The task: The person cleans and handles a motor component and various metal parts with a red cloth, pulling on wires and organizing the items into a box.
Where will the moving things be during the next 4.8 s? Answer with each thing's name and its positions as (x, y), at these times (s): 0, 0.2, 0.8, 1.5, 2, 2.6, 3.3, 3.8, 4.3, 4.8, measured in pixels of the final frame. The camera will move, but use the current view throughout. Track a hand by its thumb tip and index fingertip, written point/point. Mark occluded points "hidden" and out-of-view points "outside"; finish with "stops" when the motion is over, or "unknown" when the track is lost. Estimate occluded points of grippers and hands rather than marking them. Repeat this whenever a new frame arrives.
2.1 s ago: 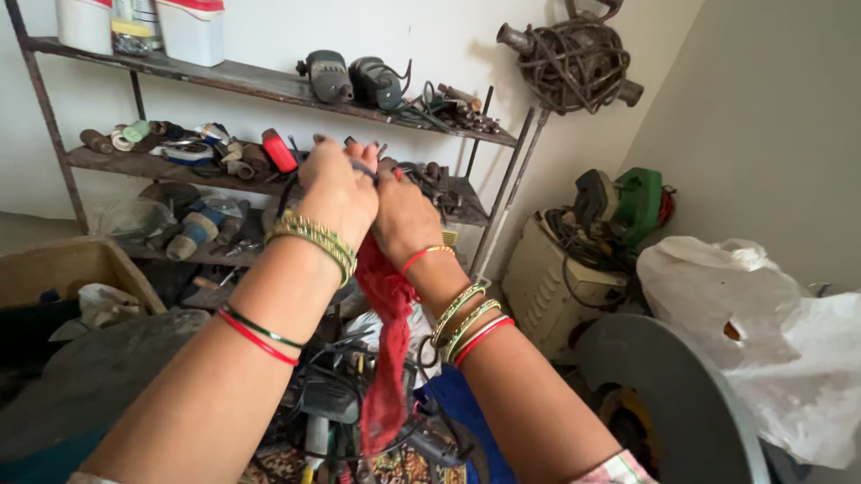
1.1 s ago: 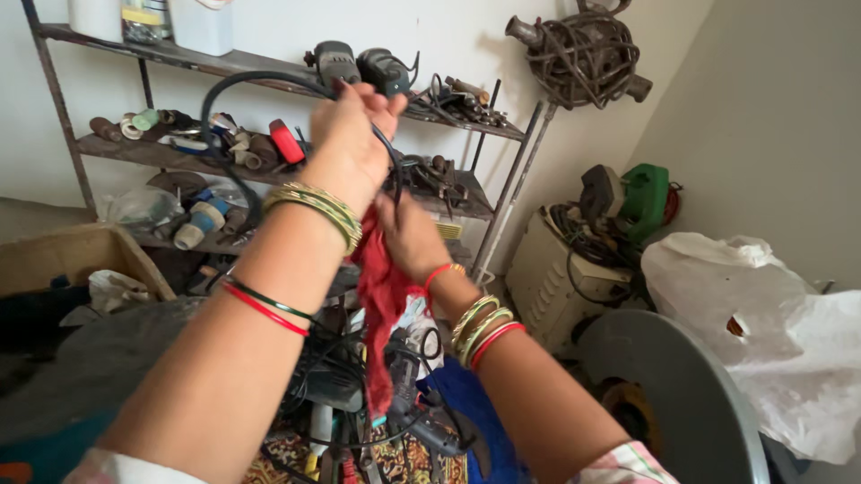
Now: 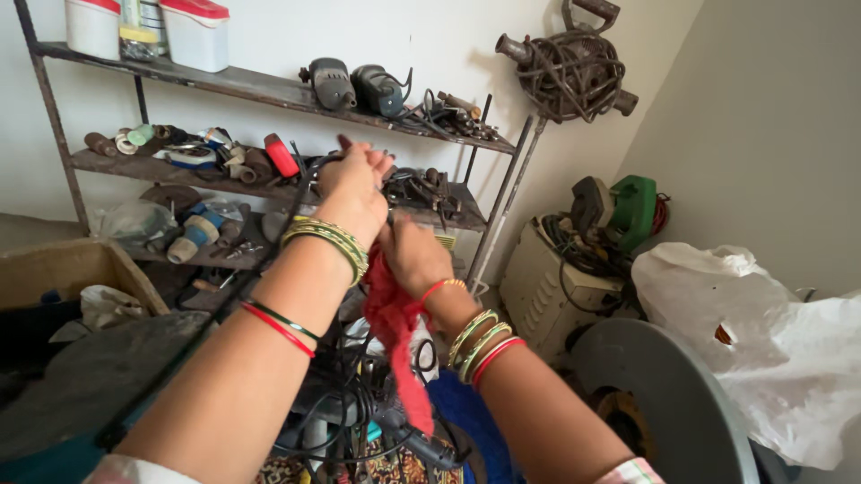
red cloth: (394, 316) (371, 302) (376, 300) (390, 309) (421, 316) (408, 271) (388, 280) (384, 244) (379, 283) (371, 261)
black power cord: (312, 168) (303, 164) (303, 145) (288, 133) (392, 222) (304, 203) (285, 188) (280, 175) (312, 194) (393, 314)
left hand: (359, 141)/(367, 148) (342, 140)/(345, 143) (358, 149)/(365, 145) (351, 171)/(360, 166) (374, 195)/(378, 208) (362, 222)/(362, 229) (369, 221)/(371, 222) (329, 191)/(329, 199) (341, 205)/(340, 208) (317, 211)/(327, 218)
right hand: (380, 228)/(395, 229) (368, 227)/(380, 221) (368, 213)/(387, 209) (380, 245)/(392, 231) (387, 230)/(408, 249) (431, 213)/(424, 214) (387, 235)/(395, 217) (423, 209)/(424, 217) (409, 278)/(384, 242) (402, 248)/(408, 223)

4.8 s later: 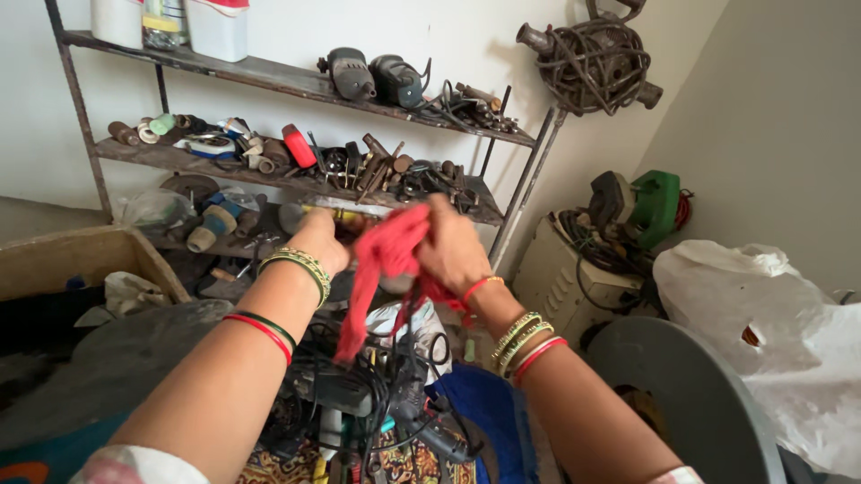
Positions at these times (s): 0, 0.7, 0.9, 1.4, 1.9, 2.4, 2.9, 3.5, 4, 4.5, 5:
red cloth: (387, 255) (406, 284) (365, 255) (389, 260) (405, 316) (374, 310) (399, 272) (424, 279) (433, 267) (418, 329) (414, 301)
black power cord: (408, 309) (328, 206) (391, 343) (308, 170) (331, 184) (347, 191) (314, 191) (378, 202) (350, 232) (379, 221) (353, 222)
left hand: (334, 205)/(343, 212) (330, 203)/(310, 196) (352, 207)/(358, 213) (348, 162)/(360, 165) (280, 143)/(300, 139) (329, 134)/(335, 135) (357, 184)/(361, 187) (351, 179)/(365, 178) (417, 204)/(437, 214) (366, 198)/(381, 203) (396, 225)/(404, 233)
right hand: (419, 243)/(425, 218) (427, 245)/(426, 237) (400, 193)/(420, 171) (376, 240)/(382, 219) (387, 293)/(396, 274) (367, 286)/(379, 274) (375, 238)/(386, 211) (418, 245)/(434, 242) (415, 234)/(427, 202) (403, 297)/(419, 295) (396, 260)/(416, 252)

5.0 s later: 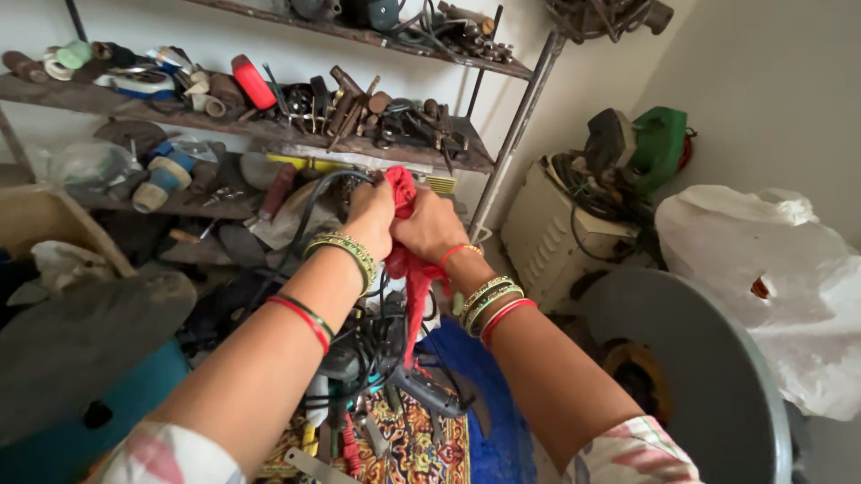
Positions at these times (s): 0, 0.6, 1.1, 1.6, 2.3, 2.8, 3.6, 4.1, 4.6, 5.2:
red cloth: (410, 262) (436, 277) (413, 298) (417, 315) (423, 322) (409, 335) (413, 324) (464, 289) (467, 229) (455, 251)
black power cord: (336, 176) (370, 210) (343, 200) (370, 243) (363, 296) (361, 302) (373, 302) (410, 271) (413, 242) (409, 266)
left hand: (386, 177)/(395, 186) (415, 201)/(427, 206) (384, 195)/(400, 199) (340, 205)/(355, 215) (392, 347)/(393, 342) (379, 359)/(372, 351) (371, 336)/(364, 330) (368, 355)/(365, 356) (374, 345)/(366, 350) (376, 351)/(373, 334)
right hand: (388, 218)/(410, 208) (418, 244)/(444, 239) (399, 283)/(420, 286) (409, 296)/(418, 299) (419, 332)/(433, 295) (383, 394)/(401, 317) (405, 363)/(425, 332) (466, 281)/(480, 267) (477, 243)/(482, 219) (458, 263)/(469, 242)

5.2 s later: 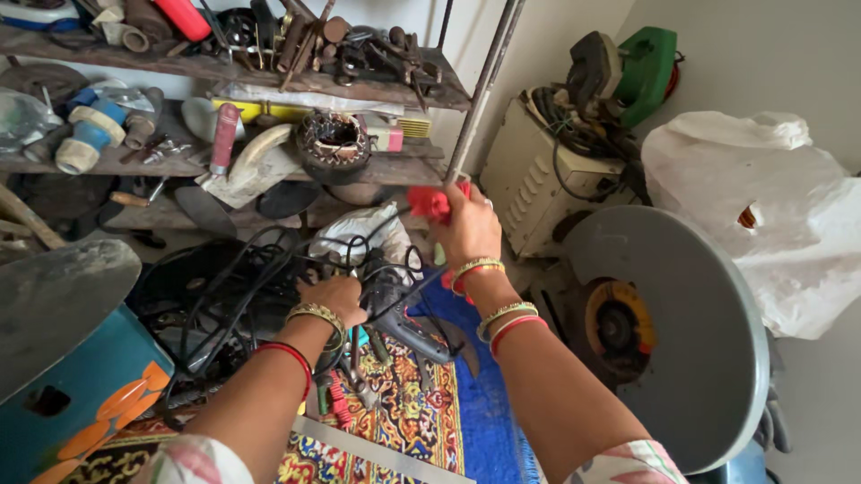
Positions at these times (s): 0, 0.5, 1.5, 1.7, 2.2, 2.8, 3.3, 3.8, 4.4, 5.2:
red cloth: (430, 204) (467, 229) (415, 210) (424, 226) (377, 246) (426, 174) (434, 190) (426, 225) (413, 219) (416, 223)
black power cord: (383, 225) (405, 231) (352, 188) (362, 206) (316, 193) (355, 105) (368, 120) (400, 154) (348, 197) (385, 192)
left hand: (356, 315)/(352, 298) (330, 312)/(344, 302) (397, 254)/(398, 252) (400, 248)/(409, 240) (346, 167)/(357, 187) (381, 177)/(390, 175) (423, 263)/(421, 261) (402, 237)/(408, 232) (397, 204)/(407, 197) (362, 193)/(368, 216)
right hand: (434, 217)/(445, 194) (466, 226)/(476, 206) (405, 168)/(417, 174) (411, 188)/(414, 190) (366, 234)/(364, 223) (415, 137)/(444, 156) (424, 153)/(434, 172) (439, 201)/(455, 212) (416, 189)/(400, 204) (438, 152)/(436, 166)

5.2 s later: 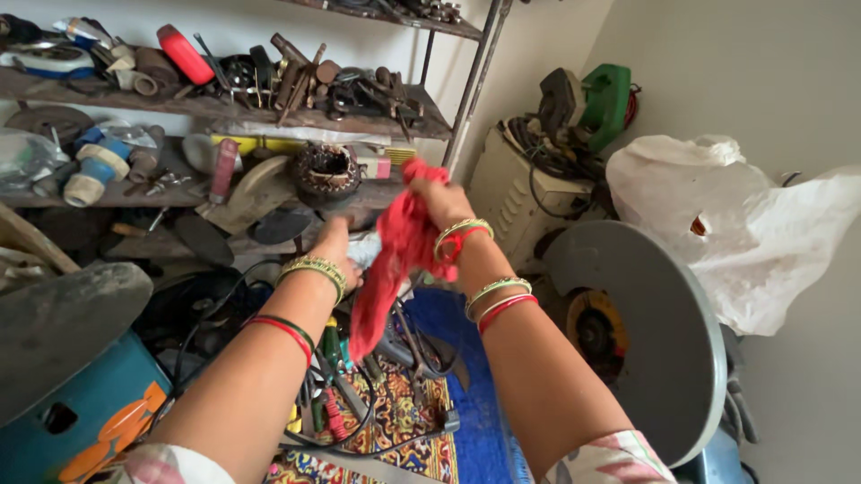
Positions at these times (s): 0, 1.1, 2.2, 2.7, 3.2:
red cloth: (401, 245) (416, 327) (399, 289) (431, 238) (419, 296)
black power cord: (370, 215) (363, 292) (368, 259) (387, 234) (366, 153)
left hand: (348, 217)/(355, 239) (396, 308)/(385, 298) (362, 241)/(366, 246) (372, 266)/(366, 254) (322, 162)/(323, 156)
right hand: (420, 176)/(419, 190) (414, 283)/(416, 268) (391, 258)/(406, 234) (435, 214)/(433, 193) (432, 270)/(445, 268)

